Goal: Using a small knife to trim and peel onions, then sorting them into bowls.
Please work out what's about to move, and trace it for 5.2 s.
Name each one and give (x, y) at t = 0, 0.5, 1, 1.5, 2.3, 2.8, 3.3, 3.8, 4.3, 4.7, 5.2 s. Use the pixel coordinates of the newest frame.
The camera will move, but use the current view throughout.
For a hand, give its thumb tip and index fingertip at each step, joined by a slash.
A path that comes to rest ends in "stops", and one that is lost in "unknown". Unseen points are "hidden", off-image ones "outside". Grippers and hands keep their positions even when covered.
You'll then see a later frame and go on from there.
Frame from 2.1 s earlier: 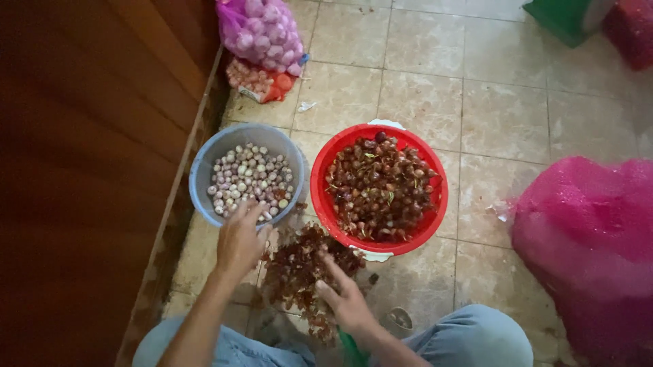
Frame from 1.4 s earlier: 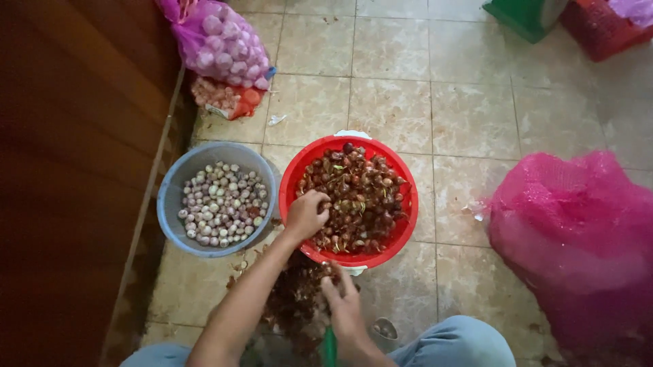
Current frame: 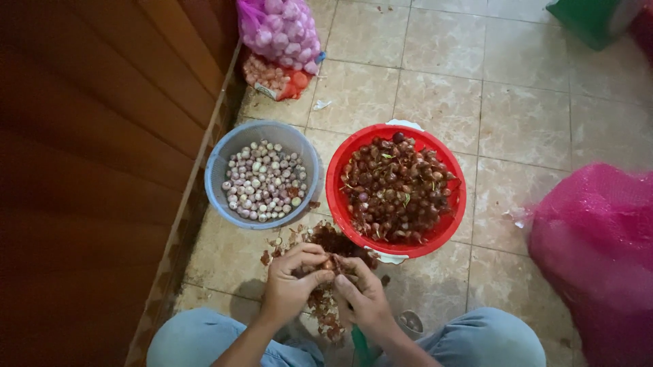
small knife with green handle: (354, 320) (359, 319) (366, 318) (363, 315) (355, 320) (355, 320) (356, 320) (359, 318) (364, 309) (367, 303) (374, 304)
left hand: (330, 276)/(327, 266) (324, 273)/(324, 246) (321, 272)/(323, 258) (316, 264)/(325, 248) (321, 264)/(319, 246) (326, 274)/(320, 266) (321, 263)/(322, 245) (320, 259)/(324, 241) (313, 205)/(313, 195) (363, 187)/(359, 186) (361, 206)/(362, 201)
right hand: (341, 280)/(334, 260) (346, 279)/(341, 243) (346, 285)/(329, 252) (348, 276)/(333, 254) (336, 284)/(332, 249) (338, 281)/(333, 256) (339, 286)/(334, 247) (341, 281)/(333, 247) (360, 265)/(357, 245) (367, 260)/(365, 244) (375, 259)/(371, 242)

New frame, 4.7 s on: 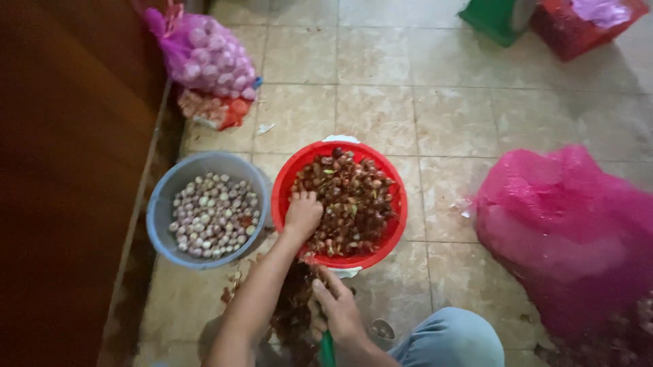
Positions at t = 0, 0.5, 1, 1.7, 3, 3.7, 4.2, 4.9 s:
small knife with green handle: (325, 328) (331, 328) (314, 350) (311, 346) stops
small shallot: hidden (307, 222) (275, 287) (280, 291) (280, 278) (281, 285) (277, 284) (282, 289)
left hand: (316, 207)/(311, 206) (310, 229)/(311, 224) (276, 300)/(269, 289) (277, 301)/(274, 298) (275, 287)/(284, 268) (281, 296)/(282, 276) (275, 293)/(275, 277) (278, 297)/(280, 283)
right hand: (319, 285)/(317, 267) (326, 282)/(323, 264) (294, 317)/(287, 284) (296, 304)/(293, 289) (299, 300)/(294, 276) (296, 302)/(293, 276) (289, 315)/(296, 271) (293, 305)/(290, 283)

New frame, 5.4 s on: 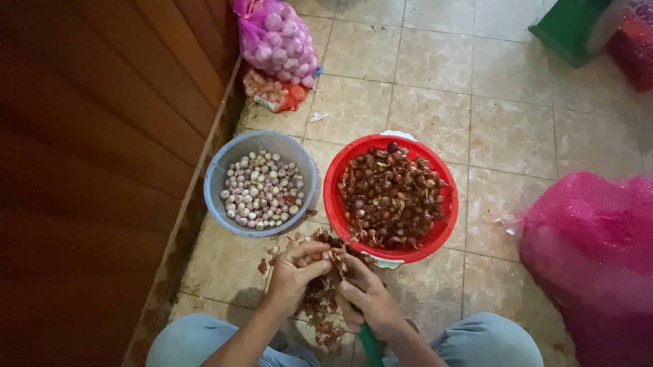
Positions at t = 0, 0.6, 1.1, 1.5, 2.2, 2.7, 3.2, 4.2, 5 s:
small shallot: (329, 256) (329, 258) (315, 243) (307, 236) hidden hidden hidden hidden hidden
small purple shallot: hidden hidden hidden hidden hidden hidden (362, 200) (331, 253) (329, 255)
left hand: (327, 267)/(329, 248) (324, 263)/(326, 249) (306, 249)/(312, 231) (298, 238)/(305, 228) (359, 202)/(366, 198) (360, 203)/(363, 199) (362, 208)/(365, 201) (330, 263)/(332, 247) (328, 267)/(325, 242)
right hand: (342, 286)/(337, 252) (351, 276)/(344, 258) (355, 269)/(353, 249) (349, 273)/(348, 249) (342, 283)/(344, 267) (345, 283)/(347, 265) (350, 277)/(355, 257) (346, 286)/(343, 253) (350, 279)/(345, 247)

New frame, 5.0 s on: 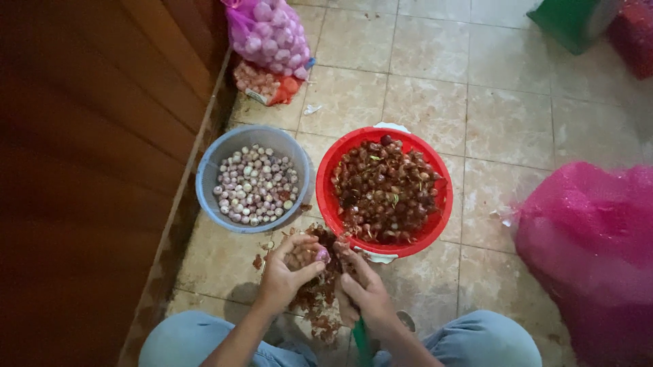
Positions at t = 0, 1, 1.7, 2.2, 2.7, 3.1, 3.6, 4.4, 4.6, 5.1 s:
small knife with green handle: (356, 313) (357, 319) (353, 314) (353, 309) (364, 306) (359, 318) (352, 322) (354, 317) (349, 328) (353, 325)
small purple shallot: (321, 254) (322, 257) (291, 233) hidden hidden hidden hidden hidden hidden hidden
round shallot: hidden hidden hidden hidden (354, 198) (336, 251) (323, 261) (310, 270) stops
left hand: (320, 267)/(317, 241) (321, 267)/(325, 247) (294, 237)/(292, 233) (379, 178)/(372, 171) (353, 193)/(354, 186) (330, 251)/(329, 236) (320, 269)/(317, 263) (300, 273)/(303, 258) (303, 266)/(308, 256) (306, 269)/(309, 262)
right hand: (343, 278)/(338, 246) (340, 287)/(333, 253) (338, 275)/(339, 252) (346, 271)/(347, 257) (366, 269)/(377, 248) (351, 279)/(353, 249) (334, 293)/(333, 260) (346, 272)/(340, 262) (330, 296)/(328, 258) (337, 282)/(323, 278)

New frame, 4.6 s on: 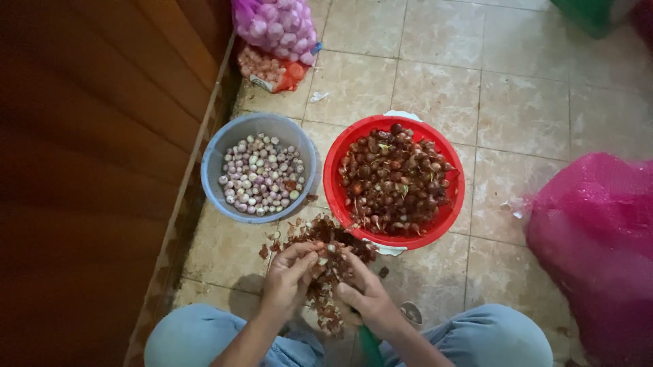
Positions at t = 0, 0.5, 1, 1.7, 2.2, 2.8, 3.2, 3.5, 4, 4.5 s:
small knife with green handle: (360, 320) (364, 317) (362, 315) (363, 311) (363, 313) (360, 316) (356, 318) (358, 317) (364, 306) (364, 312)
left hand: (312, 258)/(317, 248) (316, 261)/(318, 253) (322, 259)/(323, 245) (318, 259)/(319, 248) (320, 260)/(321, 243) (320, 260)/(323, 244) (327, 265)/(327, 254) (324, 268)/(323, 255) (316, 260)/(319, 241) (319, 267)/(318, 246)
right hand: (341, 288)/(338, 249) (347, 274)/(333, 269) (343, 276)/(333, 256) (346, 275)/(335, 250) (344, 276)/(335, 251) (343, 278)/(339, 250) (338, 279)/(332, 257) (341, 273)/(337, 261) (356, 261)/(349, 248) (348, 268)/(334, 250)

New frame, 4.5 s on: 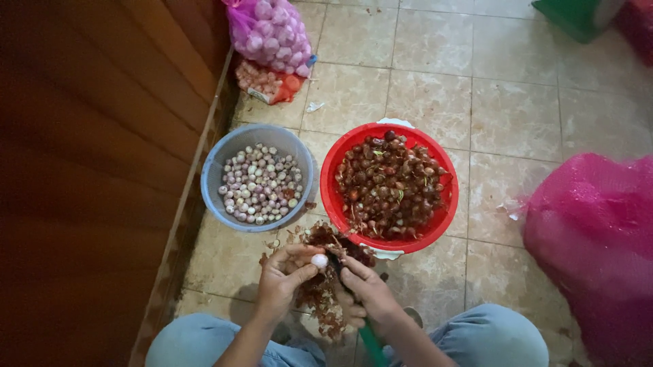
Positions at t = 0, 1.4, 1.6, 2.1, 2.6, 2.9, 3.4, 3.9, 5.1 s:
small knife with green handle: (360, 315) (354, 320) (359, 320) (356, 301) (352, 324) (362, 327) (361, 323) (355, 315) (349, 321)
reddish-orange shallot: hidden hidden hidden (324, 207) (312, 256) (324, 260) (320, 258) (320, 262) (315, 256)
left hand: (315, 271)/(313, 251) (326, 197)/(328, 189) (354, 191)/(350, 192) (334, 215)/(332, 208) (314, 268)/(313, 251) (327, 274)/(328, 254) (325, 269)/(322, 253) (324, 278)/(319, 258) (316, 270)/(311, 245)
right hand: (343, 271)/(330, 254) (331, 280)/(343, 260) (333, 278)/(339, 263) (360, 255)/(350, 266) (344, 273)/(329, 263) (339, 284)/(331, 254) (335, 283)/(330, 260) (343, 271)/(335, 259) (329, 286)/(326, 250)

